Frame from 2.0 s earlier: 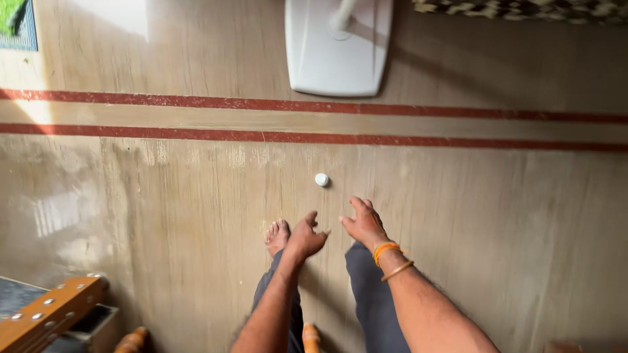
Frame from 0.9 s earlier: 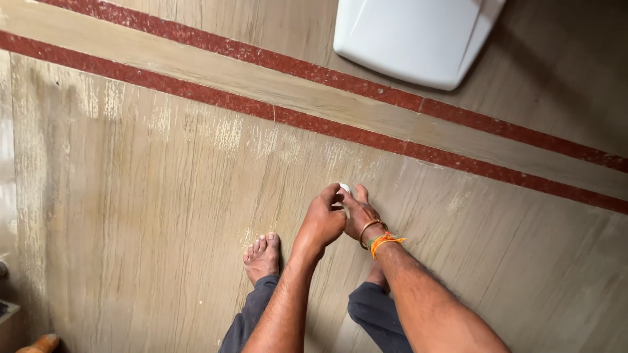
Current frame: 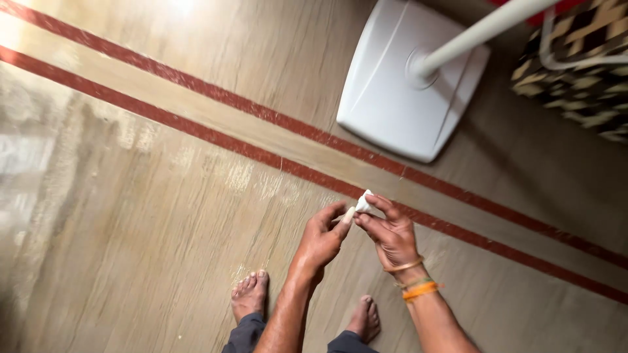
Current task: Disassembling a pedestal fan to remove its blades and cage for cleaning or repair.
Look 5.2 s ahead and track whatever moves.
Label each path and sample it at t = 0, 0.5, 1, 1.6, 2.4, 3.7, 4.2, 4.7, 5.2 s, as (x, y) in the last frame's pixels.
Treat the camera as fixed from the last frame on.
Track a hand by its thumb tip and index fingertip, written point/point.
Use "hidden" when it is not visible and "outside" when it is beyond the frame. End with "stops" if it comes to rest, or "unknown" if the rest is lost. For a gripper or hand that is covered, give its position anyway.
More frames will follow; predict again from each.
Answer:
small white blade cap: (364, 201) hidden hidden hidden outside hidden hidden hidden hidden
left hand: (351, 216)/(344, 203) outside/(519, 304) unknown
right hand: (365, 221)/(368, 198) outside/(504, 249) unknown

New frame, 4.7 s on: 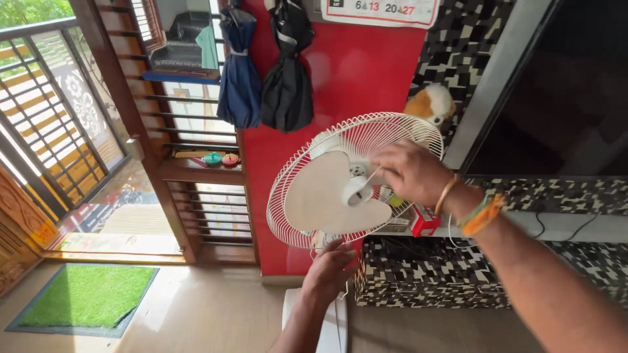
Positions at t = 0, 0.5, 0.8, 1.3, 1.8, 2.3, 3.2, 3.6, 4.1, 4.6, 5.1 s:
white three-blade fan propeller: (355, 191) (353, 190) (357, 192) (360, 194) (360, 197) (362, 200) (368, 219) (365, 229) (339, 250) (302, 278) (252, 315)
left hand: (349, 253)/(343, 237) (356, 223)/(348, 210) (358, 216)/(352, 206) (362, 221)/(357, 201) (363, 219)/(358, 203) (367, 223)/(362, 205) (367, 237)/(368, 226) (364, 242)/(365, 236) (343, 268)/(341, 259) (303, 303)/(299, 282) (239, 328)/(245, 314)
right hand: (377, 174)/(373, 163) (368, 165)/(356, 166) (365, 173)/(362, 179) (369, 174)/(363, 185) (369, 176)/(357, 186) (372, 179)/(357, 189) (380, 201)/(368, 213) (375, 219)/(364, 224) (351, 245)/(345, 246) (311, 270)/(310, 270) (256, 309)/(256, 309)

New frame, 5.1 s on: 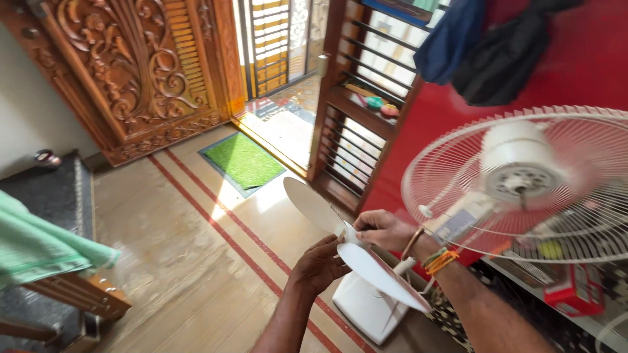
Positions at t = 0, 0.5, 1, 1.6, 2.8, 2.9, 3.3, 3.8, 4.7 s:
white three-blade fan propeller: (350, 238) (276, 232) (245, 180) (235, 88) (282, 30) (289, 25) (307, 19) (320, 20) (355, 12)
left hand: (338, 238)/(346, 233) (259, 233)/(272, 229) (228, 173)/(240, 177) (226, 86)/(235, 88) (275, 18)/(278, 22) (281, 15)/(286, 19) (301, 12)/(305, 15) (314, 14)/(317, 16) (344, 8)/(347, 11)
right hand: (357, 236)/(356, 236) (273, 236)/(279, 235) (241, 176)/(245, 177) (224, 72)/(228, 73) (275, 14)/(276, 16) (282, 10)/(283, 12) (299, 4)/(300, 6) (315, 7)/(316, 9) (351, 2)/(352, 4)

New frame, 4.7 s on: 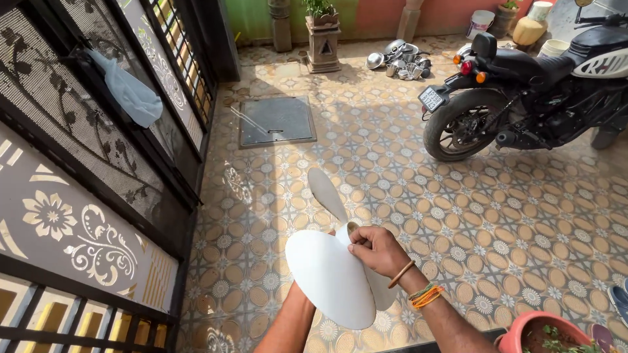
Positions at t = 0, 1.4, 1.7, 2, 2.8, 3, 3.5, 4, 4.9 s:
white three-blade fan propeller: (347, 235) (323, 137) (321, 129) (326, 131) (314, 175) (313, 176) (316, 174) (316, 174) hidden
left hand: (314, 242)/(324, 245) (318, 149)/(324, 156) (318, 143)/(323, 154) (320, 141)/(326, 149) (331, 195)/(330, 196) (331, 198)/(331, 198) (334, 189)/(332, 197) (335, 159)/(331, 168) (332, 197)/(327, 205)
right hand: (350, 248)/(351, 246) (339, 119)/(340, 119) (339, 110)/(341, 111) (336, 128)/(334, 128) (343, 179)/(342, 179) (341, 184)/(341, 183) (349, 187)/(349, 190) (347, 162)/(345, 165) (305, 176)/(308, 179)

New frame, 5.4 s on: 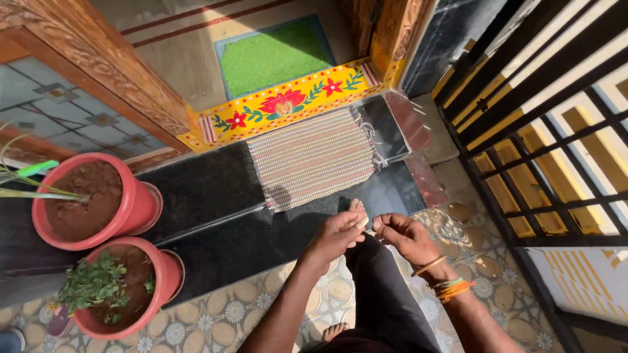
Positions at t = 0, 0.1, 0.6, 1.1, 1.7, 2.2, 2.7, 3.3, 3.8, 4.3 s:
left hand: (362, 225)/(366, 217) (357, 195)/(360, 190) (269, 68)/(256, 59) outside outside outside outside outside outside outside
right hand: (378, 228)/(373, 229) (366, 187)/(361, 187) (270, 55)/(268, 58) outside outside outside outside outside outside outside

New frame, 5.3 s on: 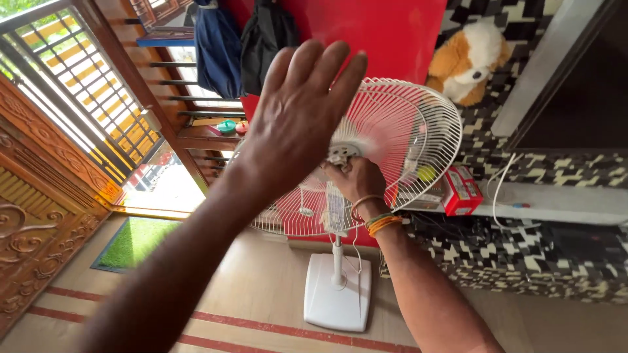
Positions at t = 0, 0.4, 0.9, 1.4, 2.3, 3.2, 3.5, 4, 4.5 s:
small fan guard locking nut: (339, 163) (339, 162) (337, 160) (336, 163) (327, 164) (327, 168) (329, 166) (330, 164) (345, 162)
left hand: (324, 102)/(357, 51) (330, 103)/(350, 70) (333, 100)/(351, 73) (335, 96)/(342, 90) (332, 98)/(339, 88) (330, 98)/(340, 85) (332, 98)/(340, 85) (329, 95)/(339, 84) (317, 139)/(297, 86)
right hand: (323, 168)/(340, 173) (321, 165)/(343, 177) (321, 166)/(340, 176) (323, 164)/(333, 180) (326, 163)/(326, 168) (317, 172)/(335, 164) (327, 159)/(338, 167) (325, 158)/(331, 171) (337, 168)/(350, 167)

